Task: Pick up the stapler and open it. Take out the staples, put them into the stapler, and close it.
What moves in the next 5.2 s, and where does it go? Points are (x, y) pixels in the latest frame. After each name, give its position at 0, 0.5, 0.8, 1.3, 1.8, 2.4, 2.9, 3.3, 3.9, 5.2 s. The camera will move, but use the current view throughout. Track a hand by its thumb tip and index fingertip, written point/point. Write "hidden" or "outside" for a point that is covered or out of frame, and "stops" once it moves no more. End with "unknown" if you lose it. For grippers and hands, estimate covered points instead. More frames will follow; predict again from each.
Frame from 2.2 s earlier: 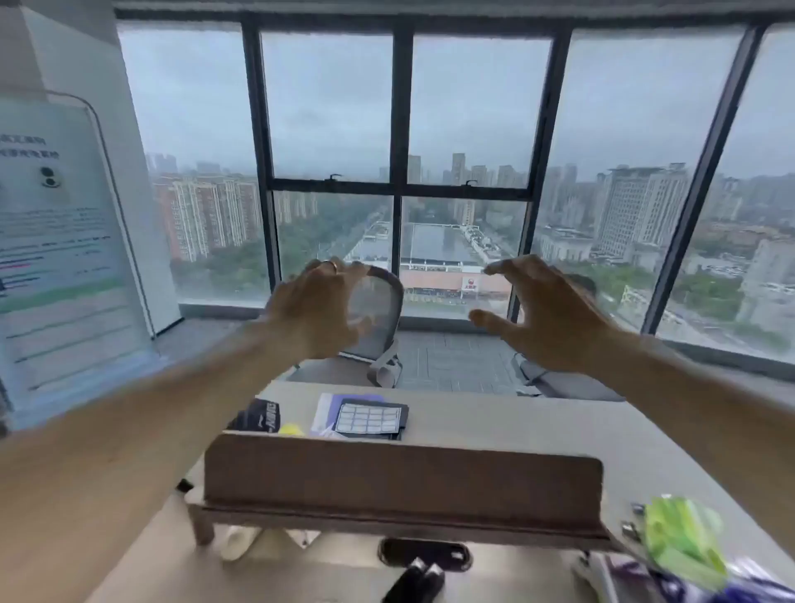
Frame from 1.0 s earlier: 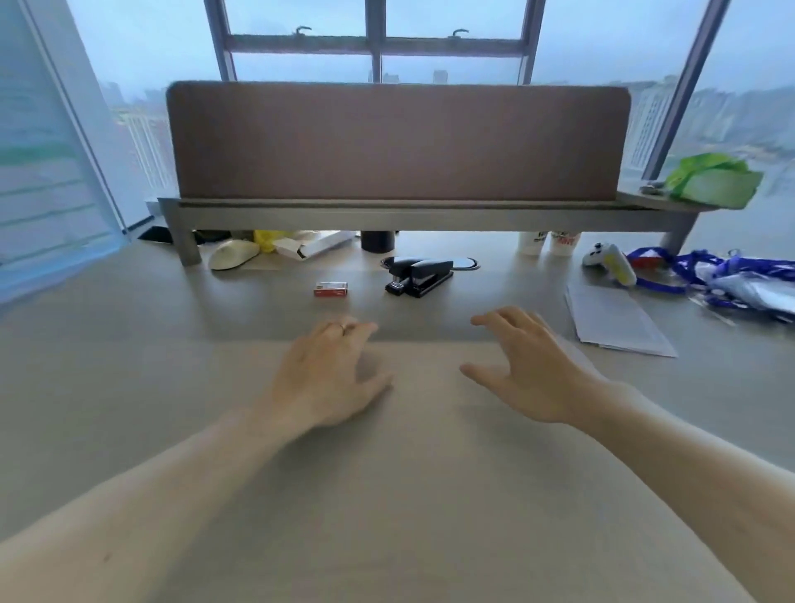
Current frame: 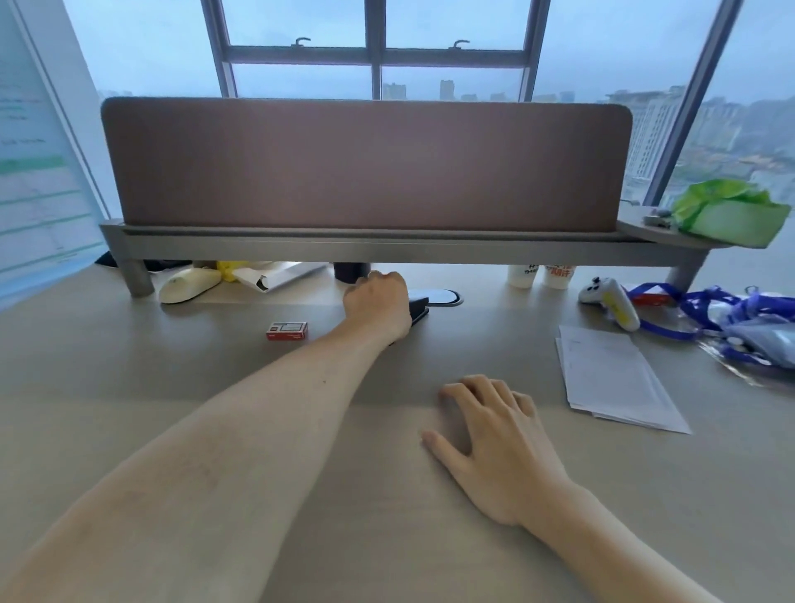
large black stapler: (411, 311) (370, 391) (351, 466) (347, 487) (375, 491) (399, 518) (330, 515) (324, 517) (337, 517) (327, 525)
small red and white staple box: (287, 331) (287, 331) (287, 331) (287, 331) (287, 331) (287, 331) (287, 331) (287, 331) (287, 331) (355, 383)
left hand: (393, 312)/(386, 291) (361, 388)/(327, 392) (340, 474)/(299, 458) (342, 457)/(349, 472) (379, 519)/(406, 461) (398, 453)/(386, 473) (196, 438)/(219, 461) (205, 475)/(251, 448) (310, 555)/(308, 502) (355, 393)/(361, 385)
right hand: (428, 430)/(441, 396) (431, 449)/(445, 411) (425, 502)/(446, 454) (429, 513)/(448, 461) (408, 569)/(426, 464) (418, 554)/(432, 527) (413, 552)/(428, 528) (414, 553)/(429, 526) (415, 553)/(426, 527) (421, 414)/(414, 403)

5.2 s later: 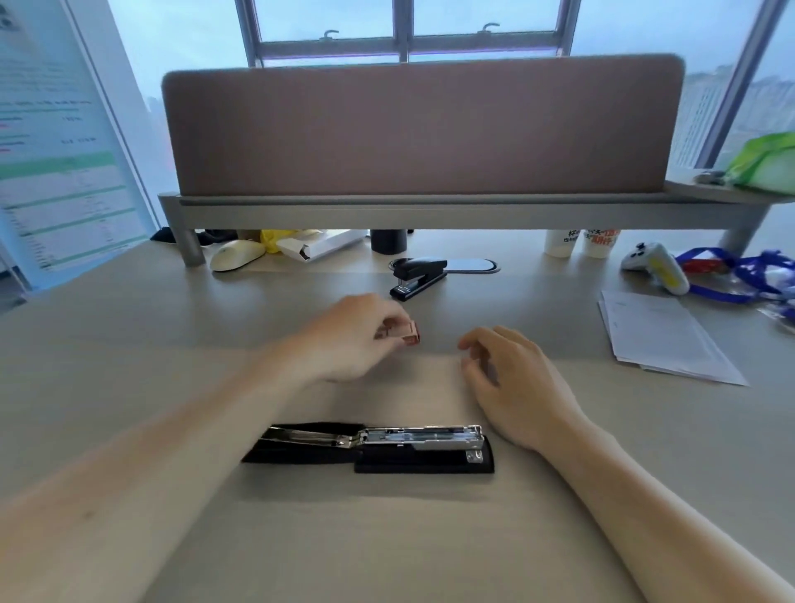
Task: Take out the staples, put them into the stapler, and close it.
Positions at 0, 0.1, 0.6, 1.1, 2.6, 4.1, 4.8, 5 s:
small red and white staple box: (401, 332) (420, 374) (416, 388) (417, 394) (425, 401) (441, 419) stops
left hand: (401, 340)/(407, 334) (427, 380)/(432, 370) (406, 397)/(416, 365) (396, 408)/(406, 373) (394, 400)/(393, 399) (431, 351)/(420, 345) (432, 357)/(440, 351) (432, 365)/(437, 358)
right hand: (467, 359)/(459, 351) (490, 354)/(473, 351) (482, 354)/(456, 360) (437, 397)/(435, 365) (435, 407)/(434, 384) (441, 358)/(441, 356) (443, 364)/(446, 349) (443, 367)/(452, 341)

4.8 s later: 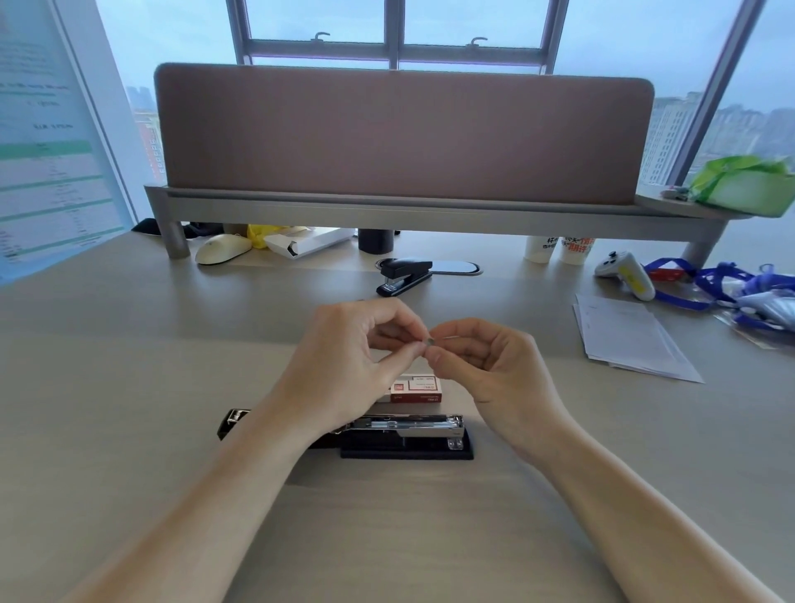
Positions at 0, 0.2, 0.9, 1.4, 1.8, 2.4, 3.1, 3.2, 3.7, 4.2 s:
large black stapler: (366, 436) (366, 436) (409, 447) (420, 447) (413, 427) (407, 430) (372, 433) (376, 432) (391, 435) (454, 425)
small strip of metal staples: (429, 342) (426, 347) (436, 414) (438, 417) hidden hidden hidden hidden hidden hidden
left hand: (418, 348)/(425, 342) (417, 356)/(423, 349) (437, 421)/(427, 408) (435, 424)/(437, 415) (430, 434)/(429, 417) (440, 440)/(447, 429) (312, 448)/(325, 429) (311, 438)/(328, 419) (420, 434)/(423, 374) (459, 355)/(435, 415)
right hand: (428, 355)/(431, 341) (428, 358)/(437, 334) (441, 454)/(447, 425) (437, 454)/(445, 424) (438, 453)/(446, 425) (439, 452)/(450, 427) (439, 442)/(444, 428) (439, 444)/(446, 429) (441, 440)/(450, 429) (442, 445)/(455, 384)

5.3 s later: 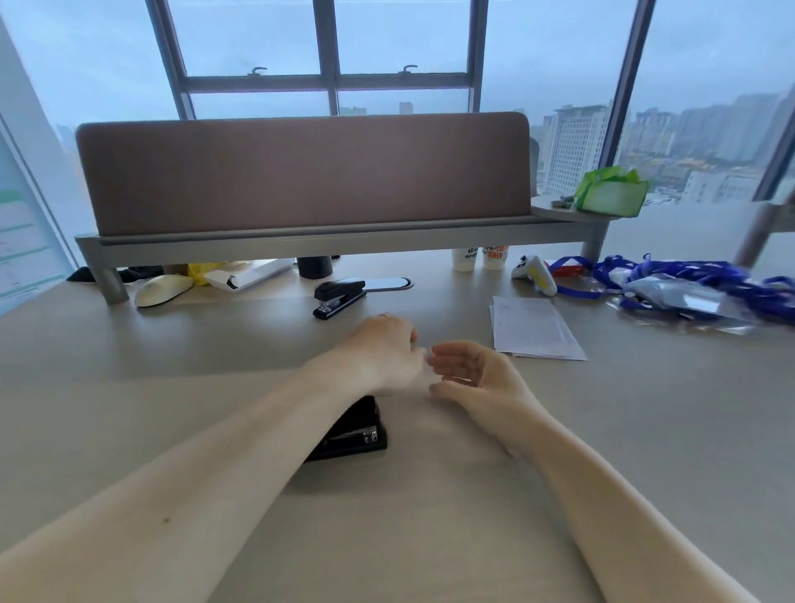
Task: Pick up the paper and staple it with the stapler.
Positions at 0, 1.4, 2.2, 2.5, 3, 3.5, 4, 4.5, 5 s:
large black stapler: (350, 431) (350, 431) (350, 431) (350, 431) (349, 431) (343, 456) (362, 455) (364, 454) (370, 458)
white sheet of paper: (534, 327) (534, 327) (416, 321) (408, 352) (437, 390) (426, 407) stops
left hand: (427, 347)/(416, 338) (455, 397)/(428, 365) (417, 290)/(422, 321) (367, 338)/(386, 353) (354, 383)/(329, 418) (362, 370)/(365, 409) (391, 361)/(380, 355) (381, 361)/(376, 359) (386, 364)/(384, 370)
right hand: (428, 391)/(429, 357) (483, 369)/(489, 345) (416, 412)/(425, 335) (434, 364)/(455, 329) (448, 391)/(444, 387) (448, 408)/(444, 402) stops

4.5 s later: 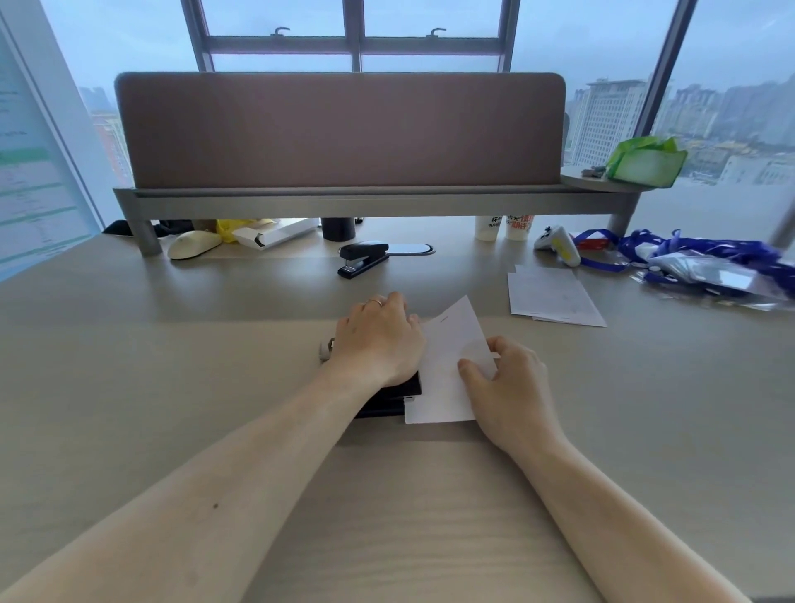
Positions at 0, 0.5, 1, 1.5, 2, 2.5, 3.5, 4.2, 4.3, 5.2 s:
large black stapler: (388, 398) (393, 401) (396, 403) (393, 404) (387, 389) (352, 394) (328, 386) stops
white sheet of paper: (448, 366) (450, 366) (450, 365) (449, 366) (449, 365) (446, 363) (423, 412) (407, 414) (406, 410) (405, 403)
left hand: (406, 313)/(401, 313) (412, 316)/(408, 323) (415, 319)/(414, 324) (418, 322)/(417, 325) (422, 283)/(420, 319) (379, 326)/(356, 362) (386, 362)/(390, 365) (379, 375)/(381, 375) (374, 372)/(383, 371) (366, 367)/(372, 371)
right hand: (469, 360)/(464, 353) (469, 360)/(465, 355) (470, 360)/(466, 349) (469, 358)/(465, 345) (470, 359)/(465, 346) (471, 356)/(468, 344) (459, 370)/(515, 300) (428, 374)/(423, 376) (433, 374)/(426, 374) (436, 372)/(430, 375)

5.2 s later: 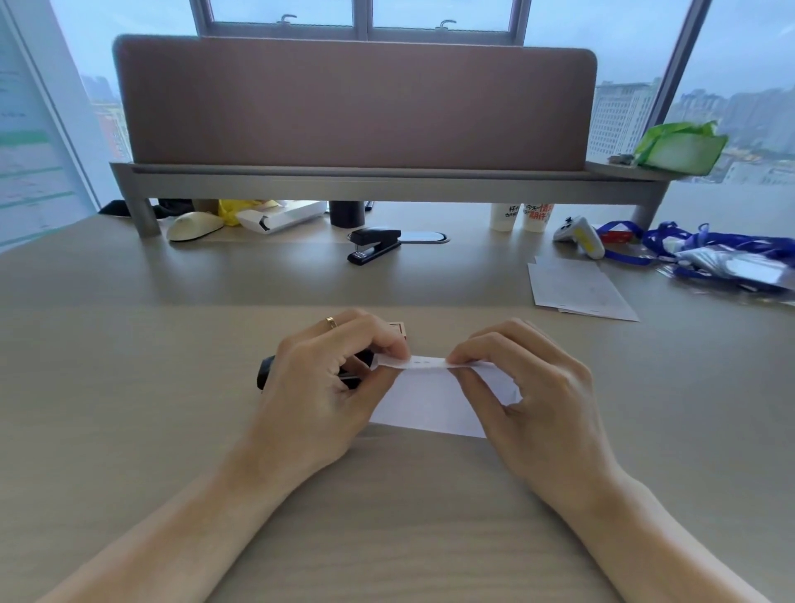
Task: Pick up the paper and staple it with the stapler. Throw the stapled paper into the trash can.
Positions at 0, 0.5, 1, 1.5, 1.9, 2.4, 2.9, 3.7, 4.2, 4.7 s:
white sheet of paper: (429, 397) (429, 397) (428, 399) (440, 359) (483, 381) outside outside outside outside outside
left hand: (388, 355)/(396, 359) (393, 355)/(399, 358) (406, 360)/(402, 364) (378, 320)/(386, 329) (423, 355)/(421, 339) outside outside outside outside outside
right hand: (467, 362)/(461, 365) (463, 366)/(460, 369) (446, 362)/(455, 371) (465, 352)/(521, 283) (546, 371)/(549, 380) outside unknown

